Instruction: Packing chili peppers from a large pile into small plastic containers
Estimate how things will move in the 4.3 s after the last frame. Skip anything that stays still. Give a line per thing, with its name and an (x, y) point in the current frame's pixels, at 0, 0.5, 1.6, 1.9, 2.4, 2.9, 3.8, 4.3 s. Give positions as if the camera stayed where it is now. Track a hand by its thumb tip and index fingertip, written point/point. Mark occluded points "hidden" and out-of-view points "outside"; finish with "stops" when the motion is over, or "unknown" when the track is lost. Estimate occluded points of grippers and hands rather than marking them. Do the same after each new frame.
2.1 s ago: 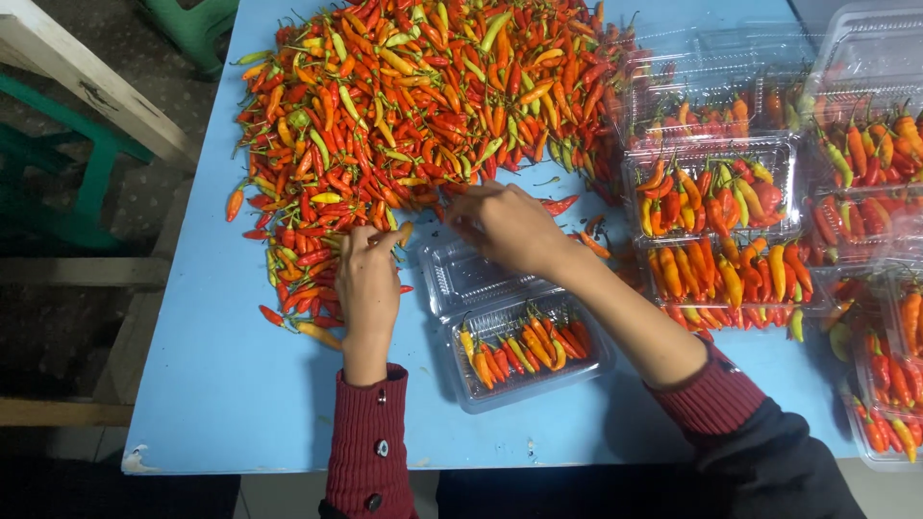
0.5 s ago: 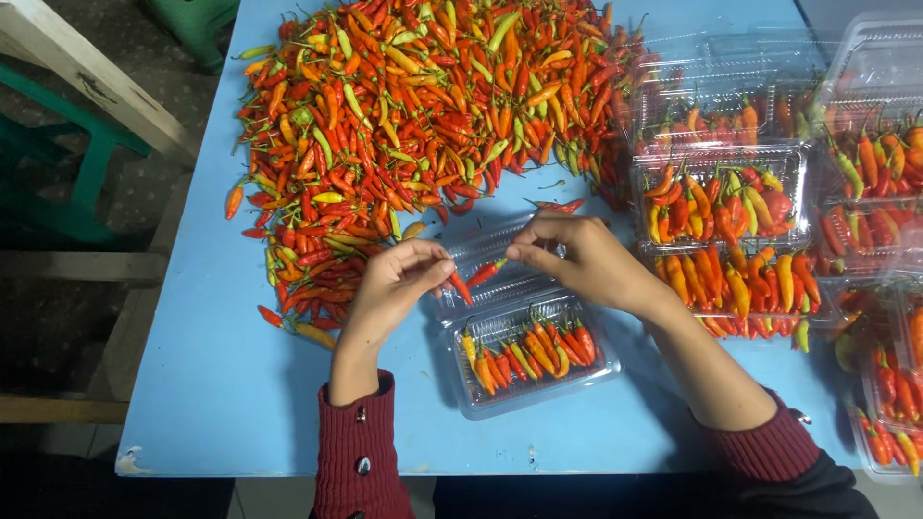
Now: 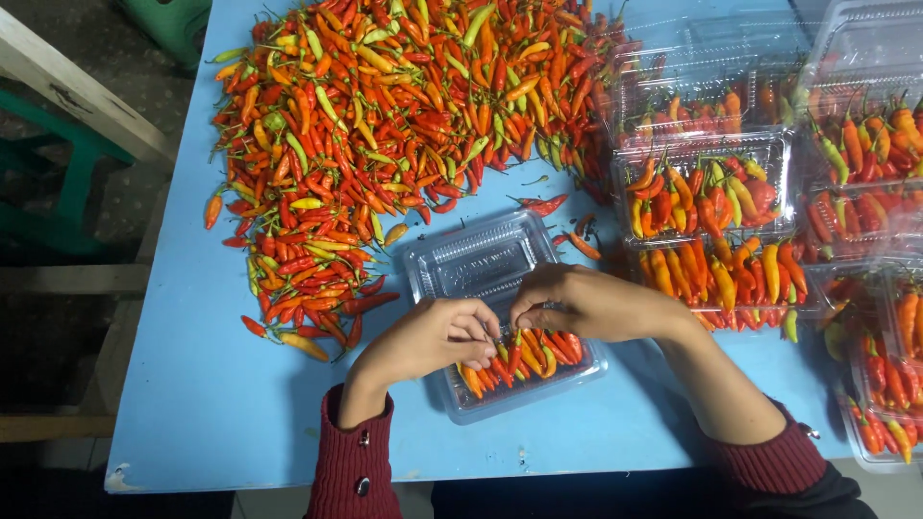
orange-red chili: hidden hidden hidden hidden hidden (335, 249) (373, 237) (476, 355)
left hand: (491, 354)/(498, 343) (485, 348)/(489, 340) (465, 327)/(460, 320) (357, 242)/(354, 237) (368, 254)/(363, 235) (345, 227)/(341, 225) (339, 231)/(343, 226) (470, 332)/(472, 324)
right hand: (515, 324)/(513, 326) (495, 339)/(497, 336) (487, 343)/(491, 336) (484, 337)/(482, 333) (467, 295)/(459, 296) (388, 229)/(393, 228) (405, 209)/(407, 192) (496, 318)/(495, 306)

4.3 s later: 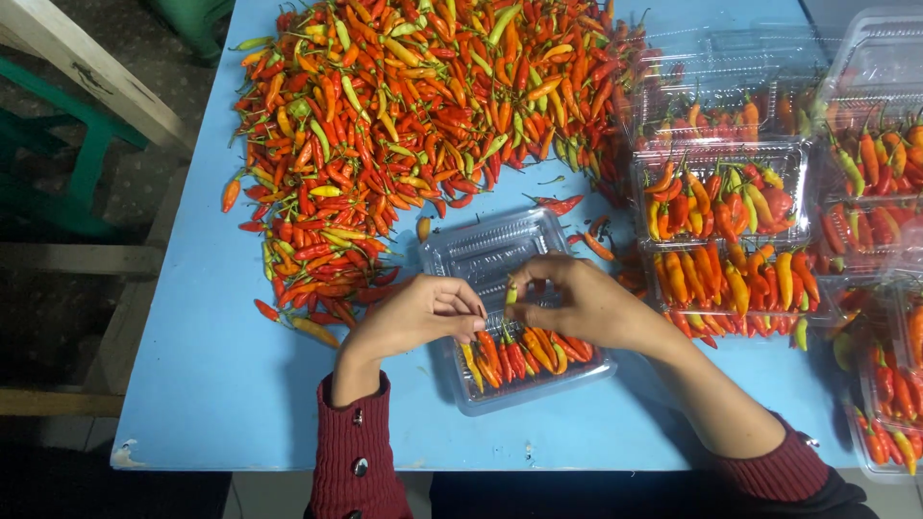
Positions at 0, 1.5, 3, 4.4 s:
orange-red chili: (489, 350) (495, 368) stops
pale green chili: (511, 297) (509, 370) stops
left hand: (485, 327)/(486, 320) (479, 335)/(483, 325) (370, 265)/(366, 267) (483, 307)/(489, 302)
right hand: (513, 314)/(511, 302) (503, 365)/(521, 356) (402, 247)/(406, 234) (534, 289)/(527, 297)

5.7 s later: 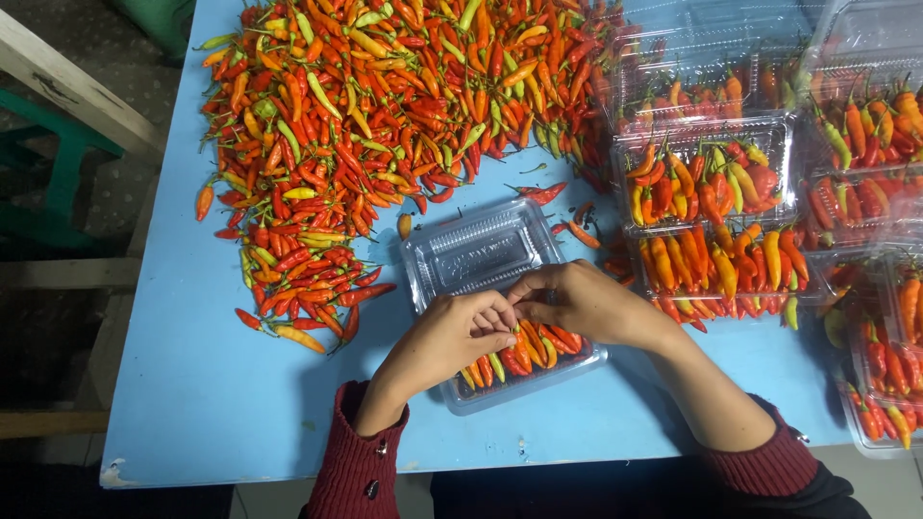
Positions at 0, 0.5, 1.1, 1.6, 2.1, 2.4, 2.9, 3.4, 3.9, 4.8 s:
tapered red-orange chili: hidden hidden hidden hidden hidden (337, 228) (381, 245) (534, 335) stops
long red chili: hidden hidden hidden hidden hidden hidden (495, 272) (557, 330) stops
left hand: (508, 340)/(514, 328) (406, 254)/(405, 245) (336, 252)/(338, 250) (336, 272)/(350, 253) (347, 264)/(355, 256) (328, 226)/(331, 211) (356, 233)/(365, 214) (538, 309)/(541, 292) (538, 313)/(543, 286) (532, 330)/(542, 285)
right hand: (515, 310)/(509, 307) (518, 310)/(510, 304) (451, 288)/(446, 284) (359, 306)/(357, 308) (354, 299)/(356, 301) (353, 311)/(356, 306) (496, 276)/(480, 249) (551, 318)/(542, 303) (549, 296)/(540, 287) (551, 302)/(542, 284)

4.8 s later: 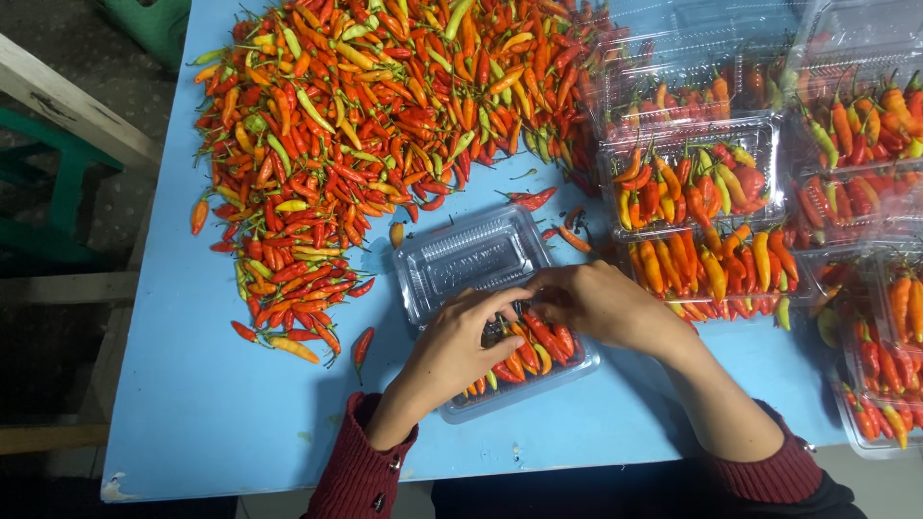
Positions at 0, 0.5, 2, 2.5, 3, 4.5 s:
small yellow-green chili: hidden hidden (360, 259) (548, 309) (560, 331) (556, 338)
wrinkled red chili: hidden hidden (323, 260) (499, 303) (542, 328) (535, 356)
left hand: (519, 339)/(528, 294) (485, 303)/(493, 274) (308, 233)/(313, 228) (473, 286)/(473, 282) (522, 315)/(521, 309) (368, 255)/(376, 245)
right hand: (538, 310)/(530, 292) (533, 303)/(526, 292) (396, 248)/(388, 245) (547, 276)/(544, 281) (541, 301)/(542, 300) (505, 285)/(505, 276)

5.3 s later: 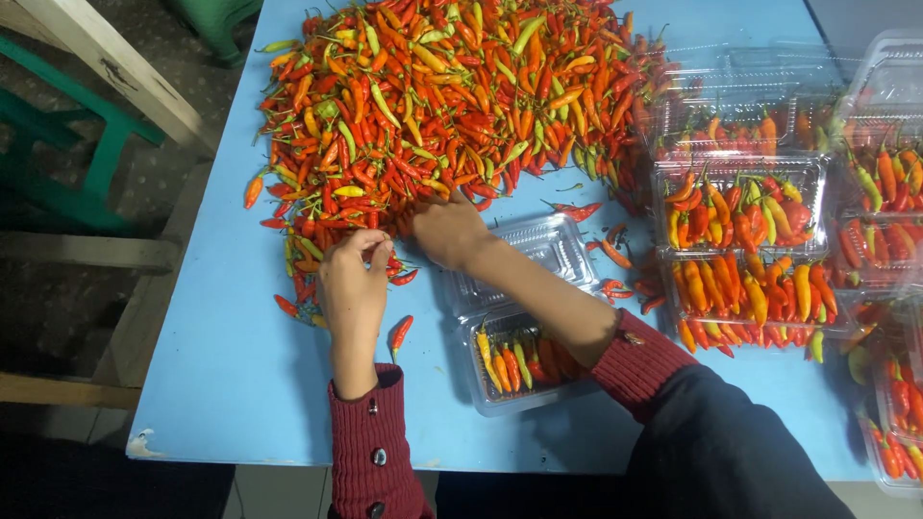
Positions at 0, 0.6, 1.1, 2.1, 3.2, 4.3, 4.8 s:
glossy deep red chili: hidden (466, 291) (494, 367) stops
short orange chili: hidden (493, 294) (515, 362) (515, 369) stops
thin red chili: hidden hidden hidden hidden hidden (530, 333) (539, 361)
left hand: (388, 243)/(385, 243) (448, 266)/(457, 258) (487, 340)/(494, 339) (404, 242)/(407, 247) (380, 255)/(382, 252) (515, 342)/(518, 333) (521, 348)/(519, 342)
right hand: (416, 232)/(422, 233) (505, 268)/(510, 272) (515, 338)/(525, 340) (514, 343)/(527, 341) (400, 285)/(408, 286) (536, 330)/(520, 325) (540, 355)/(524, 352)

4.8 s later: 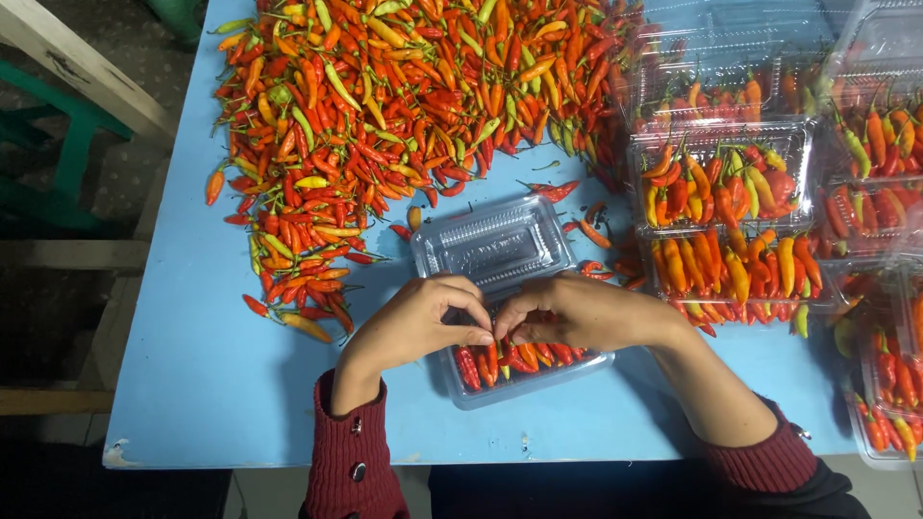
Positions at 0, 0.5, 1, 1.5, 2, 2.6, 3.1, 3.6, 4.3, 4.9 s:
narrow red chili: hidden hidden hidden hidden hidden hidden hidden (392, 244) (472, 355) (474, 366)
small scarlet chili: hidden hidden hidden hidden hidden hidden hidden (411, 245) (536, 346) (535, 350)
left hand: (492, 340)/(491, 334) (487, 341)/(486, 337) (488, 340)/(490, 339) (489, 343)/(487, 341) (470, 293)/(469, 298) (374, 266)/(377, 254) (375, 250)/(380, 249) (391, 229)/(392, 223) (477, 336)/(474, 327) (472, 348)/(470, 337)
right hand: (510, 347)/(495, 344) (496, 343)/(499, 341) (501, 346)/(507, 344) (512, 346)/(516, 339) (502, 344)/(508, 333) (440, 288)/(439, 278) (391, 252)/(387, 241) (410, 250)/(397, 230) (511, 331)/(524, 330) (524, 332)/(534, 325)

